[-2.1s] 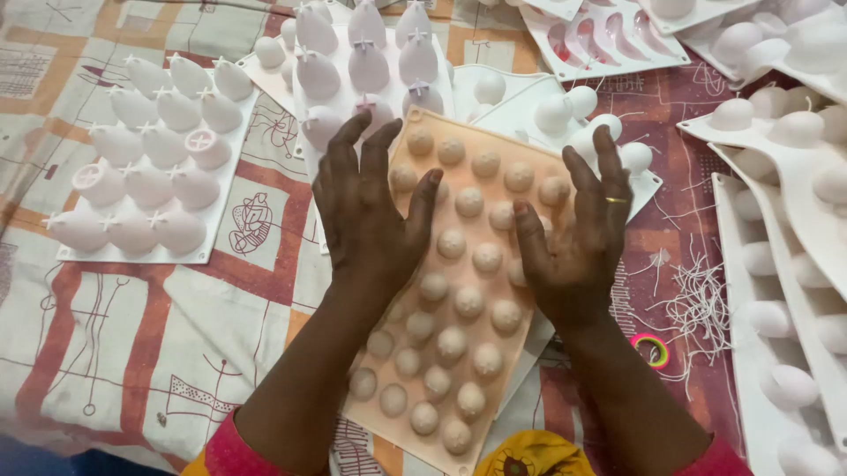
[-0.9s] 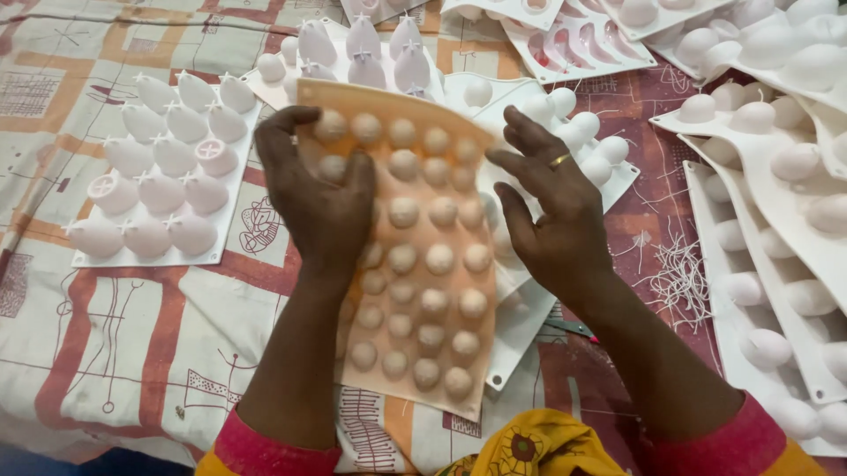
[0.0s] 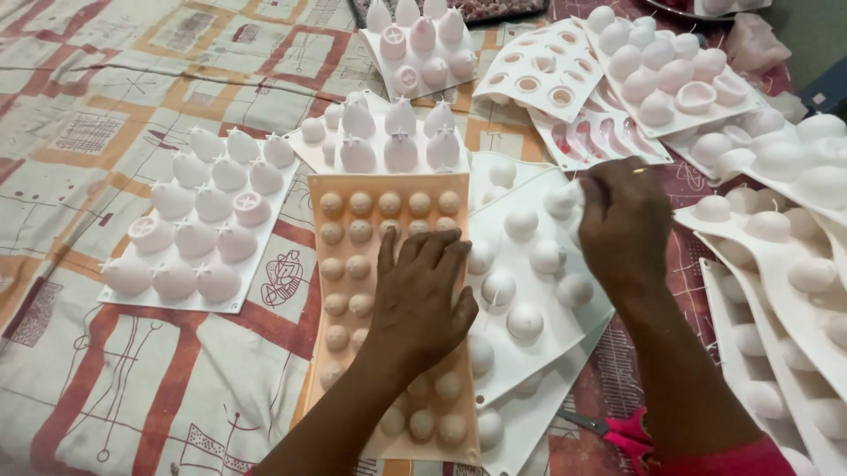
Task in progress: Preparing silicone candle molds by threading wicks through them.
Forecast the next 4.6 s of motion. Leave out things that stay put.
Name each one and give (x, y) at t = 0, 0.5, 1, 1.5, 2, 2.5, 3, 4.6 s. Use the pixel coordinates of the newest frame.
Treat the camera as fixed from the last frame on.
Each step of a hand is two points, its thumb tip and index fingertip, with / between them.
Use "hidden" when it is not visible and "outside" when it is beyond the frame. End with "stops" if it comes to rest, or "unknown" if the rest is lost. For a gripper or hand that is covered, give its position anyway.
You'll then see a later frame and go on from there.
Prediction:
white egg mold with wicks: (529, 271) (529, 271) (529, 271) (529, 271) (547, 273) (657, 258) (801, 239) (801, 239)
left hand: (469, 295)/(465, 245) (474, 297)/(466, 247) (475, 295)/(467, 246) (476, 292)/(476, 261) (471, 282)/(474, 260) (471, 291)/(472, 263) (475, 300)/(471, 278) (469, 291)/(465, 269)
right hand: (588, 182)/(592, 179) (482, 268)/(486, 256) (582, 262)/(584, 256) (682, 355)/(683, 342) (589, 250)/(588, 226) unknown

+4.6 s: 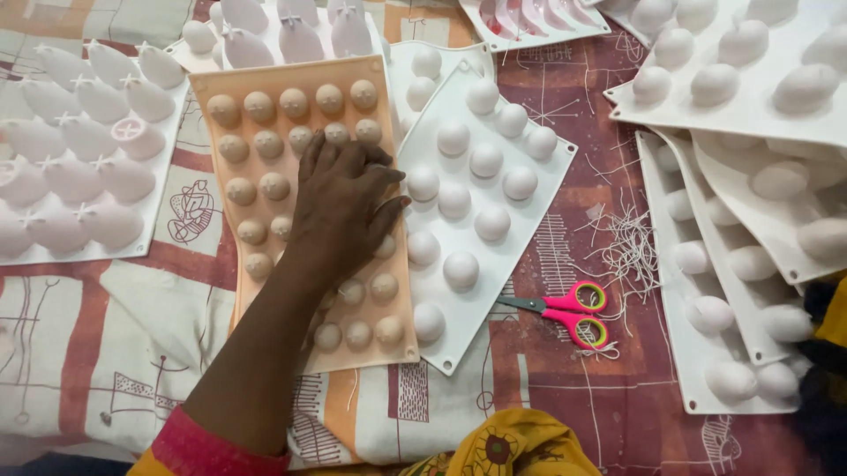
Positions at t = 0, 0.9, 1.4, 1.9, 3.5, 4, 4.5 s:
peach silicone mold: (307, 216) (314, 255) outside (395, 215) (398, 221) (335, 185) (175, 156)
white round-cavity mold: (470, 212) (469, 221) (481, 114) (337, 27) (338, 67) stops
white round-cavity mold: hidden hidden hidden hidden hidden (591, 269) (427, 192)
left hand: (404, 205)/(397, 182) (263, 237)/(242, 175) (200, 221)/(194, 172) (340, 154)/(319, 133) (335, 162)/(299, 145) (230, 137)/(207, 87) (83, 144)/outside
right hand: (733, 242)/(743, 214) (492, 226)/(491, 218) (570, 117)/(576, 117) (471, 193)/(473, 168) unknown

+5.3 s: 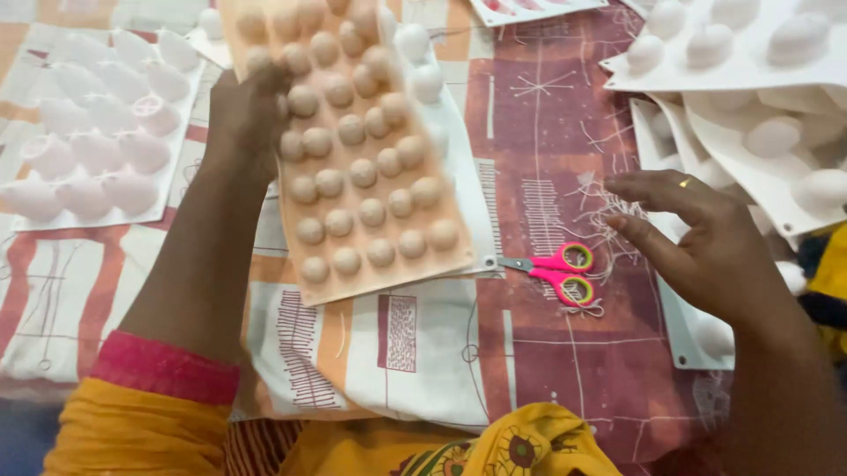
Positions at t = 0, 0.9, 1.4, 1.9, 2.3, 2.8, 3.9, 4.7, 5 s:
peach silicone mold: (355, 145) (463, 119) (463, 119) (463, 119) (455, 116) (438, 116) (286, 38) (397, 76) (433, 128)
white round-cavity mold: (406, 23) (406, 23) (406, 23) (549, 201) hidden hidden (448, 53) (520, 122) (545, 218)
white round-cavity mold: (443, 132) (443, 132) (443, 132) (443, 132) (495, 130) (495, 126) (365, 131) (481, 74) (526, 100)
white thread spool: hidden hidden hidden hidden hidden hidden hidden (756, 160) (678, 146)
right hand: (611, 228)/(610, 190) (499, 249)/(502, 262) (531, 251)/(535, 246) (558, 162)/(555, 156) (520, 179)/(518, 184) (512, 214)/(517, 205) (471, 132)/(483, 80) (802, 173)/(735, 128) (670, 188)/(686, 113)

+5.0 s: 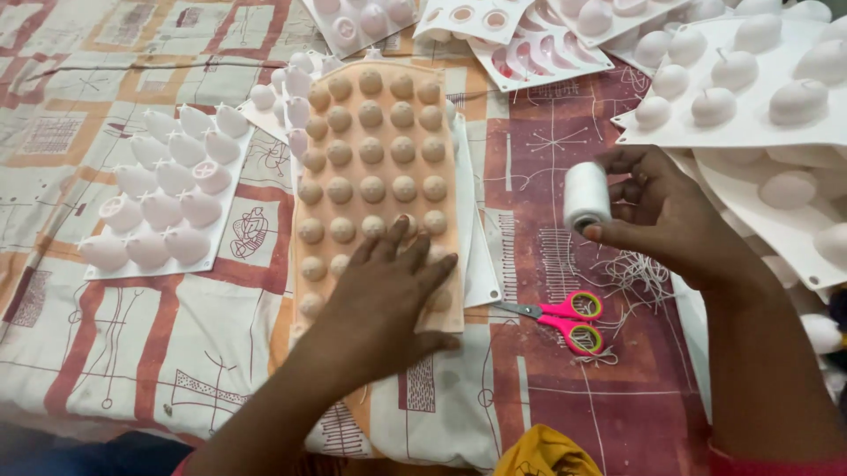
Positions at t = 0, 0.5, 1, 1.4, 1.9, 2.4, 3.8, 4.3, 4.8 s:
white thread spool: (586, 197) (525, 191) (510, 194) (510, 200) (515, 196) (547, 151) stops
metal needle: hidden hidden hidden hidden (484, 221) (481, 214) (481, 262) (483, 260) (485, 255)
short white wick: hidden hidden hidden hidden hidden hidden hidden (605, 290) (502, 238)
left hand: (441, 333)/(442, 248) (507, 252)/(500, 249) (488, 244)/(479, 245) (493, 241)/(481, 245) (488, 255)/(484, 250) (471, 221)/(472, 227) (485, 256)/(496, 204) (486, 248)/(506, 227) (491, 248)/(496, 219)
right hand: (588, 234)/(598, 164) (506, 228)/(552, 160) (491, 215)/(531, 178) (488, 226)/(534, 184) (496, 217)/(535, 180) (544, 188)/(567, 129) (585, 348)/(590, 339) (621, 300)/(617, 282) (518, 245)/(515, 242)

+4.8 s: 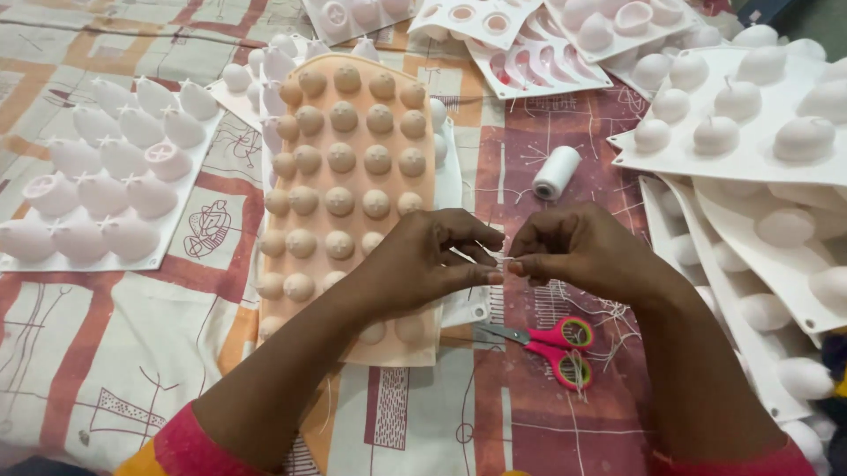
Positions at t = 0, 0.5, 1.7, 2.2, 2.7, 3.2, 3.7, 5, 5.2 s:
metal needle: (484, 280) (490, 279) (468, 258) (470, 269) (472, 266) (471, 270) (475, 258) (471, 261) (471, 264)
short white wick: (500, 262) (485, 261) (462, 241) hidden hidden hidden hidden hidden hidden
short white wick: hidden hidden hidden hidden hidden (581, 260) (536, 243) (491, 225) (489, 232)
left hand: (492, 273)/(497, 242) (492, 272)/(492, 258) (482, 250)/(486, 244) (486, 256)/(490, 249) (489, 258)/(491, 251) (490, 260)/(493, 251) (479, 248)/(488, 241) (481, 247)/(484, 227) (476, 247)/(488, 221)
right hand: (517, 270)/(514, 267) (505, 274)/(504, 276) (568, 316)/(579, 308) (585, 355)/(603, 354) (553, 255)/(549, 247) (585, 263)/(594, 257) (545, 253)/(554, 255) (510, 227)/(504, 222) (504, 234)/(499, 228)

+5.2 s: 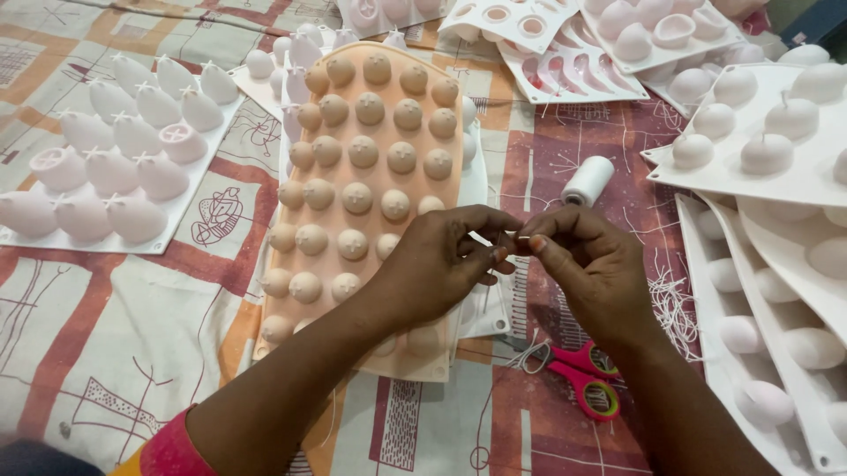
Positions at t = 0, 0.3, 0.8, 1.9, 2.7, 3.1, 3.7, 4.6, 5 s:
metal needle: (499, 271) (498, 282) (505, 266) (508, 279) (512, 271) (511, 268) (497, 276) (510, 260) (510, 257)
left hand: (507, 253)/(520, 227) (511, 245)/(513, 242) (513, 247)/(501, 262) (508, 264)/(515, 228) (520, 272)/(518, 198) (519, 269)/(518, 198) (505, 246)/(515, 234) (517, 251)/(514, 252) (525, 253)/(507, 263)
right hand: (537, 242)/(531, 235) (528, 253)/(522, 241) (523, 257)/(519, 246) (540, 233)/(538, 231) (530, 247)/(531, 243) (533, 245)/(534, 241) (535, 242)/(535, 237) (533, 246)/(526, 240) (526, 253)/(522, 248)

